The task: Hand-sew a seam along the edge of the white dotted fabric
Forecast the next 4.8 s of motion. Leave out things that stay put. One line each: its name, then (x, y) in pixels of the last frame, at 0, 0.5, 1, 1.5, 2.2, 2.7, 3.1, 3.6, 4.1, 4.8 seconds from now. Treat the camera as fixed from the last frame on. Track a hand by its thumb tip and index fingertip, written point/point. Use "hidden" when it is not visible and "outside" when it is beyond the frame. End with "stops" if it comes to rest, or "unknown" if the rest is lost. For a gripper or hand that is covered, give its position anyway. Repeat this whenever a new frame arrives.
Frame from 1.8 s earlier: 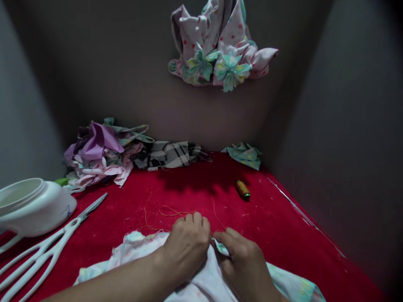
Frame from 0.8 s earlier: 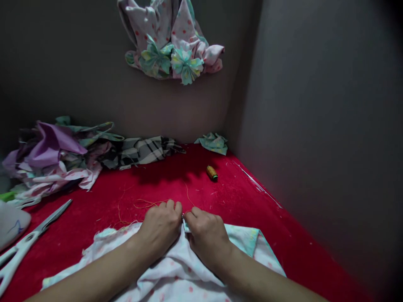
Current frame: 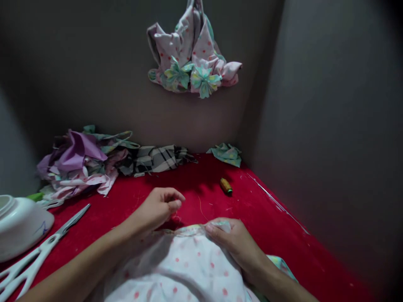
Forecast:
white fabric with pink dots: (179, 270) (184, 261) (173, 261) (171, 265) (175, 264) (171, 263) (171, 263) (176, 263) stops
needle with orange thread: (183, 214) (197, 225) (173, 194) (156, 189) (188, 220) (158, 185) (160, 204) (191, 213) (176, 195) (186, 211)
left hand: (183, 203)/(185, 203) (198, 225)/(194, 232) (162, 179)/(160, 184) (130, 167)/(127, 170) (187, 222)/(180, 227) (137, 164)/(137, 171) (150, 184)/(151, 186) (189, 210)/(180, 215) (167, 180)/(160, 190) (185, 209)/(188, 205)

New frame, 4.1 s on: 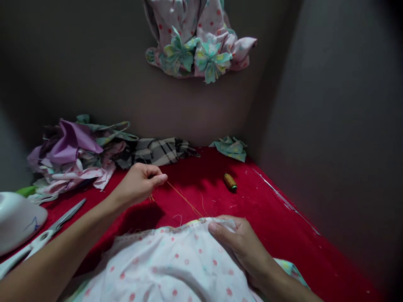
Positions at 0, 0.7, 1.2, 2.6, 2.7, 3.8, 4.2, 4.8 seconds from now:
white fabric with pink dots: (173, 265) (175, 266) (173, 263) (173, 264) (173, 264) (197, 268) stops
needle with orange thread: (176, 191) (188, 209) hidden (170, 180) (170, 180) (205, 228) stops
left hand: (167, 176)/(159, 186) (186, 207)/(190, 202) unknown

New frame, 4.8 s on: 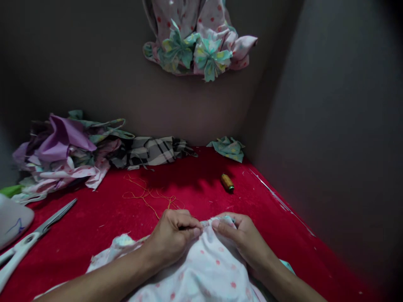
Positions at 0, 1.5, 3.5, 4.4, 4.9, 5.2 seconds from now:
white fabric with pink dots: (192, 270) (176, 264) (180, 301) (181, 268) (172, 264) (175, 264)
needle with orange thread: (203, 227) (153, 176) (175, 212) (175, 198) (154, 198) (194, 214)
left hand: (199, 232)/(207, 235) (112, 147)/(99, 138) (153, 191)/(149, 217) (162, 188)/(163, 195) (135, 177)/(138, 177) (190, 208)/(195, 206)
right hand: (213, 223)/(215, 229) (212, 223)/(218, 233) (218, 227)/(224, 238) (214, 222)/(215, 232) (213, 224)/(210, 228) (215, 223)/(209, 225)

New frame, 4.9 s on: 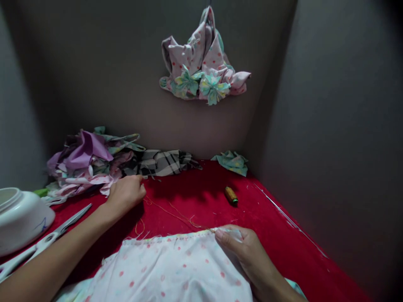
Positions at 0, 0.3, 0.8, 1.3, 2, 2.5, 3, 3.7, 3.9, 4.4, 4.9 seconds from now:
white fabric with pink dots: (176, 270) (180, 270) (180, 267) (173, 263) (188, 270) (190, 262) (185, 260) (184, 258) (194, 264) (206, 273) (207, 274)
needle with orange thread: (161, 206) (198, 223) (198, 226) (167, 187) (205, 226) (189, 204) (170, 189) (156, 193) (151, 194) (215, 239) (213, 239)
left hand: (146, 185)/(148, 186) (194, 216)/(199, 215) (195, 227)/(200, 229) (150, 175)/(152, 177) (204, 229)/(202, 234) (180, 195)/(174, 202) (151, 175)/(145, 181) unknown
right hand: (216, 232)/(214, 238) (219, 231)/(213, 234) (218, 231)/(213, 236) (218, 229)/(214, 236) (217, 231)/(215, 238) (223, 229)/(222, 237) (224, 229)/(229, 239) (224, 230)/(230, 240) (223, 232)/(230, 242) (227, 234)/(230, 241) (226, 232)/(237, 243)

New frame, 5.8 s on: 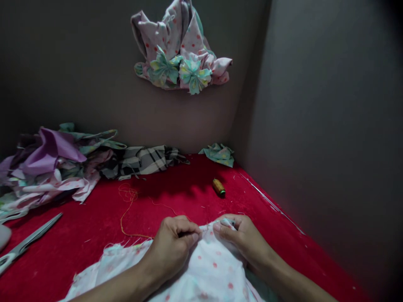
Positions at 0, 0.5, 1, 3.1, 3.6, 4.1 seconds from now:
white fabric with pink dots: (195, 272) (192, 273) (203, 281) (191, 281) (175, 274) (180, 276)
needle with orange thread: (202, 232) (206, 231) (210, 230) (195, 231) (159, 186) (179, 238)
left hand: (198, 236)/(207, 242) (201, 237)/(209, 240) (204, 233)/(213, 234) (199, 242)/(195, 253) (135, 173)/(130, 175) (148, 233)/(138, 235)
right hand: (212, 227)/(221, 233) (209, 228)/(214, 234) (207, 234)/(210, 238) (210, 223)/(211, 230) (212, 221)/(219, 233) (212, 221)/(217, 231)

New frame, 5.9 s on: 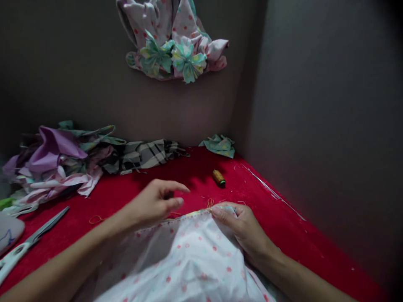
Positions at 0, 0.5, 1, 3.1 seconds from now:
needle with orange thread: (176, 213) (192, 204) (148, 170) (154, 176)
left hand: (184, 199)/(187, 194) (190, 200)/(182, 208) (130, 148)/(124, 158) (138, 164)/(135, 168)
right hand: (212, 210)/(213, 217) (208, 210)/(208, 217) (209, 209)/(211, 217) (214, 207)/(222, 219)

